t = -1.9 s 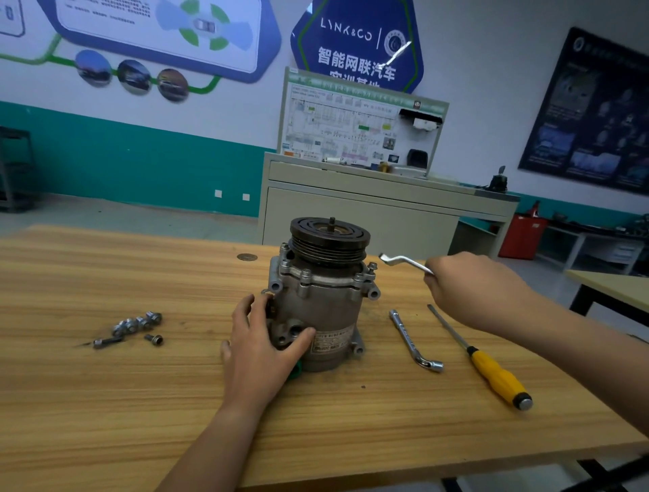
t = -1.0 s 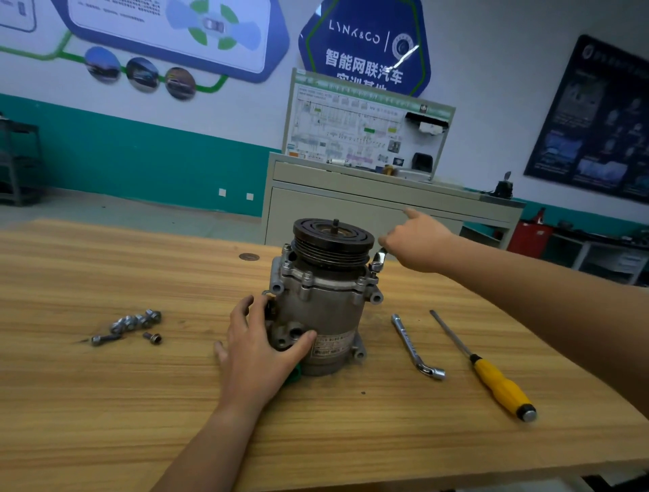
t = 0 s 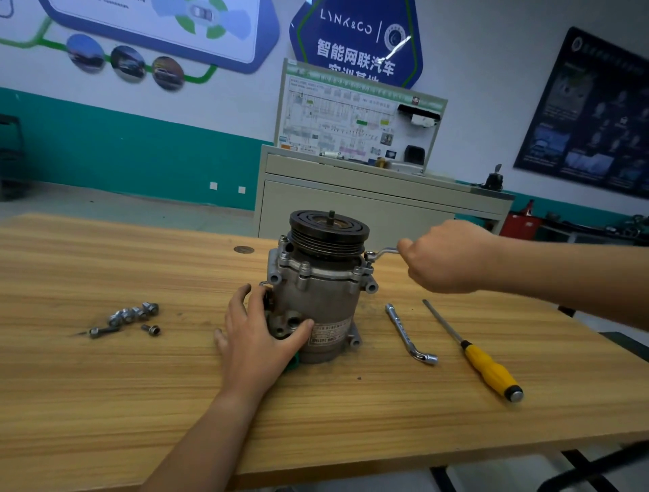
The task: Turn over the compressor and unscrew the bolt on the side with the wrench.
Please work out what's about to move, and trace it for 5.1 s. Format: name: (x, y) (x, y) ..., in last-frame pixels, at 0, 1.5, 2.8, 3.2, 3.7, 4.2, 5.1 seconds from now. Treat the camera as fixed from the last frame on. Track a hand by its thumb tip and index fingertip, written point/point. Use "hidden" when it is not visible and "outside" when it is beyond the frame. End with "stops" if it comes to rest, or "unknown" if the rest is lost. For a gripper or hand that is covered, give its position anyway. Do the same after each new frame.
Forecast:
silver offset ring wrench: (394, 251) (420, 240) (420, 248) (404, 265) (395, 253) (376, 242) (419, 219)
right hand: (403, 256)/(415, 257) (412, 243)/(411, 246) (405, 242)/(396, 244) (411, 268)/(403, 269) (403, 260)/(412, 263) (390, 236)/(375, 230) (407, 223)/(400, 224)

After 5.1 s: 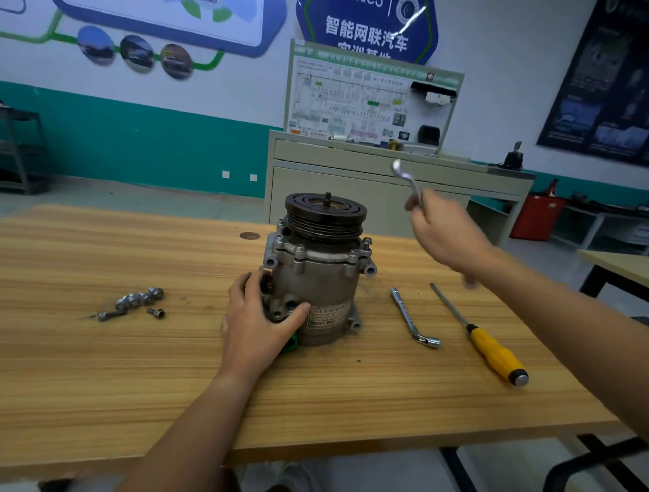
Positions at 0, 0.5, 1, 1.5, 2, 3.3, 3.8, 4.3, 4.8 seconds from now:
silver offset ring wrench: (420, 199) (386, 235) (386, 233) (386, 229) (399, 273) (407, 291) (409, 288) (413, 281) (407, 269)
short steel bolt: (367, 242) (368, 240) (367, 240) (369, 240) (366, 242) hidden (115, 332) (126, 321) (126, 321)
left hand: (305, 304)/(262, 265) (306, 303)/(262, 267) (305, 303)/(264, 265) (306, 302)/(264, 265) (304, 299)/(252, 254) (309, 165)/(310, 154) (117, 334)/(112, 331) (247, 249)/(234, 228) (262, 257)/(266, 251)
right hand: (407, 203)/(401, 205) (410, 243)/(404, 240) (397, 237)/(408, 239) (401, 226)/(400, 228) (404, 255)/(392, 262) (389, 285)/(381, 288) (390, 282)/(383, 280) (399, 279)/(390, 272) (408, 275)/(391, 249)

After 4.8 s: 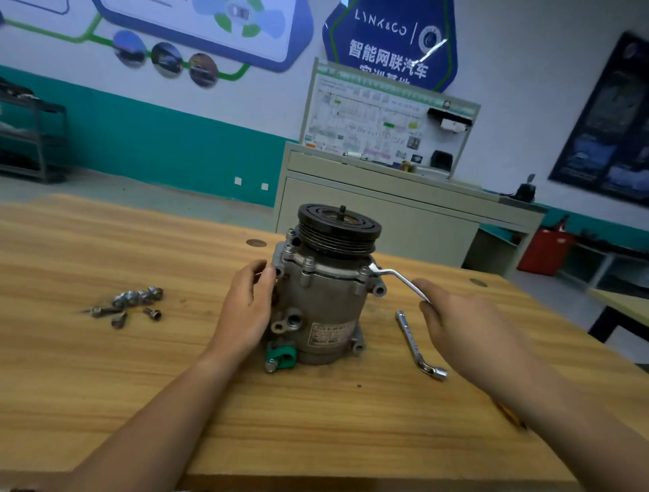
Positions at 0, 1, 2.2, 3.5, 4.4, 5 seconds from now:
silver offset ring wrench: (419, 292) (426, 286) (392, 255) (410, 266) (407, 275) (404, 270)
left hand: (268, 266)/(272, 260) (270, 273)/(271, 263) (271, 276)/(270, 262) (252, 270)/(268, 284) (260, 275)/(271, 284) (256, 275)/(270, 282)
right hand: (420, 299)/(403, 270) (418, 280)/(410, 284) (411, 254)/(398, 253) (420, 266)/(405, 245) (424, 288)/(408, 272) (435, 285)/(428, 270)

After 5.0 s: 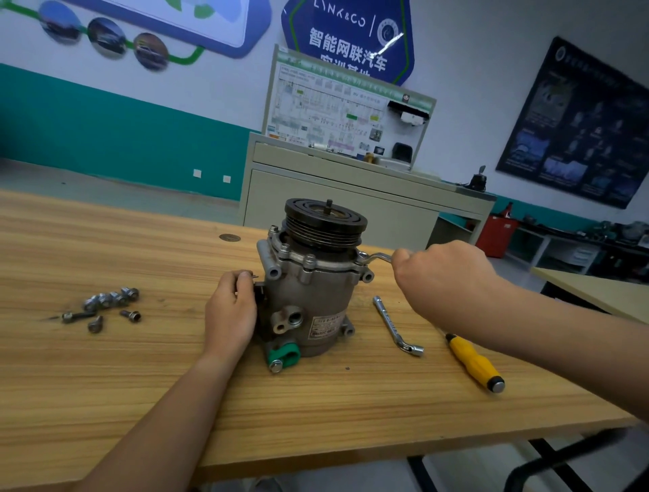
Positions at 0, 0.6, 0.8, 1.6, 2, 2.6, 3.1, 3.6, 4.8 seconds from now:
silver offset ring wrench: (387, 258) (418, 275) (404, 268) (392, 258) (368, 239) (401, 259) (396, 257) (390, 258) (402, 243)
left hand: (241, 269)/(256, 275) (243, 268)/(256, 275) (244, 269)/(256, 275) (271, 275)/(238, 247) (308, 317)/(249, 253) (304, 309)/(264, 259) stops
right hand: (416, 269)/(409, 256) (418, 281)/(419, 282) (407, 271)/(406, 269) (403, 268)/(404, 258) (380, 235)/(364, 225) (412, 265)/(405, 255) (396, 276)/(414, 272) (397, 280)/(403, 280) (406, 254)/(406, 255)

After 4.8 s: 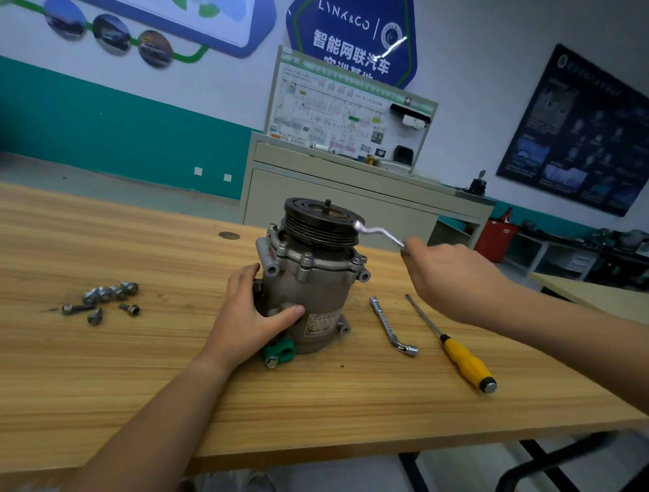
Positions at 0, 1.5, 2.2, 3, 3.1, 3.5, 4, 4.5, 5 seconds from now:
silver offset ring wrench: (399, 243) (391, 260) (376, 243) (392, 271) (389, 268) (381, 258) (372, 246) (407, 241) (377, 258)
right hand: (402, 254)/(402, 255) (397, 275)/(398, 272) (392, 245)/(381, 232) (399, 286)/(389, 266) (405, 281)/(390, 266) (382, 277)/(395, 271) (388, 243)/(380, 241) (397, 245)/(389, 251) (395, 275)/(393, 276)

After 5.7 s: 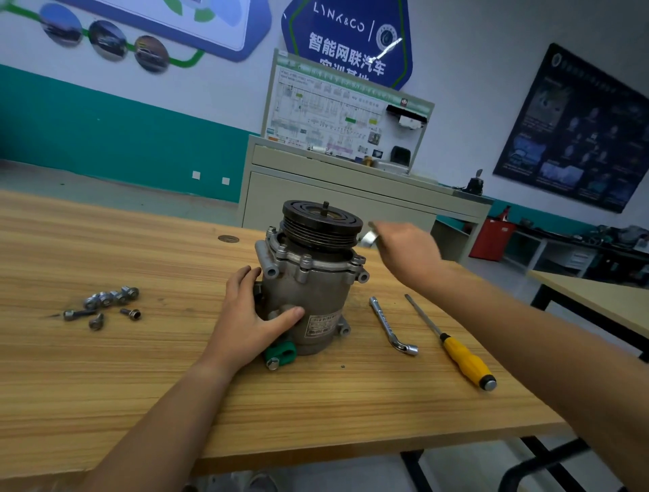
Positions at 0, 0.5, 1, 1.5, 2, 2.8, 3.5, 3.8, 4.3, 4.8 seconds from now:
silver offset ring wrench: (371, 235) (386, 264) (377, 257) (373, 255) (378, 252) (404, 265) (396, 261) (377, 257) (371, 255) (356, 239)
left hand: (300, 308)/(258, 260) (301, 309)/(258, 258) (300, 308)/(258, 261) (302, 309)/(259, 260) (301, 309)/(260, 264) (299, 305)/(257, 261) (288, 303)/(244, 257) (291, 300)/(250, 260) stops
right hand: (376, 229)/(370, 218) (403, 274)/(386, 261) (380, 273)/(390, 269) (393, 270)/(382, 265) (403, 254)/(390, 249) (396, 265)/(392, 270) (400, 257)/(384, 247) (404, 262)/(390, 261) (403, 266)/(393, 261) (368, 239)/(350, 226)

